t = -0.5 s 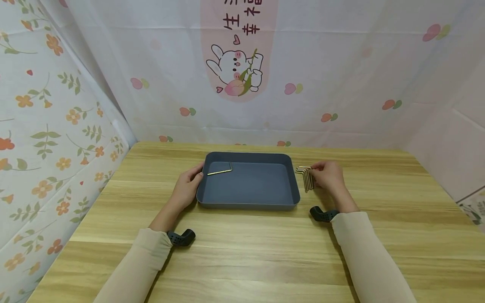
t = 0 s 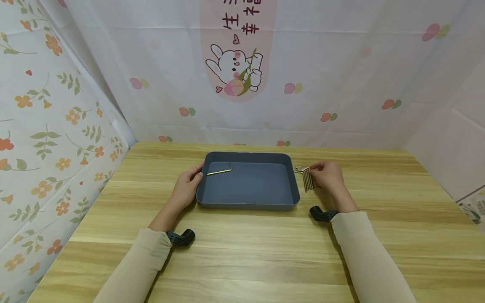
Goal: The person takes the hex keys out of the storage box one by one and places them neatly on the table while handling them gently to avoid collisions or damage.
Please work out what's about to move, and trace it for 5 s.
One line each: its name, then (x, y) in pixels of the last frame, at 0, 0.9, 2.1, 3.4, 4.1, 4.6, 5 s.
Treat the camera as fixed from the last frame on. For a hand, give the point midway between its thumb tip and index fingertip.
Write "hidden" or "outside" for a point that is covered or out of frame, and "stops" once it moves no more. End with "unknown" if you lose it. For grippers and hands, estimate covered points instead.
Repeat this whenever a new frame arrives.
right hand: (313, 170) (313, 168) (281, 161) (239, 168) (231, 174) stops

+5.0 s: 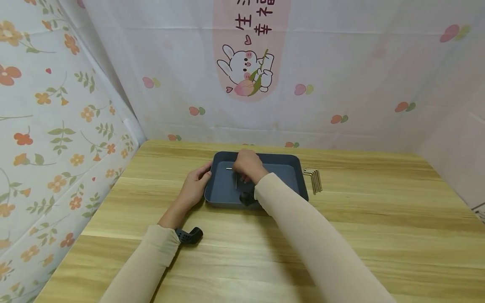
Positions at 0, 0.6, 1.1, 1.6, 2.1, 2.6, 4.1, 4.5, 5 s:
brass-colored L-shaped hex key: (236, 174) (239, 177) (240, 179) (241, 179) (244, 177) (262, 171) (321, 168) (323, 173) (322, 175)
right hand: (238, 171) (241, 173) (239, 172) (237, 174) (240, 173) (260, 166) (322, 163) (324, 166) (323, 169)

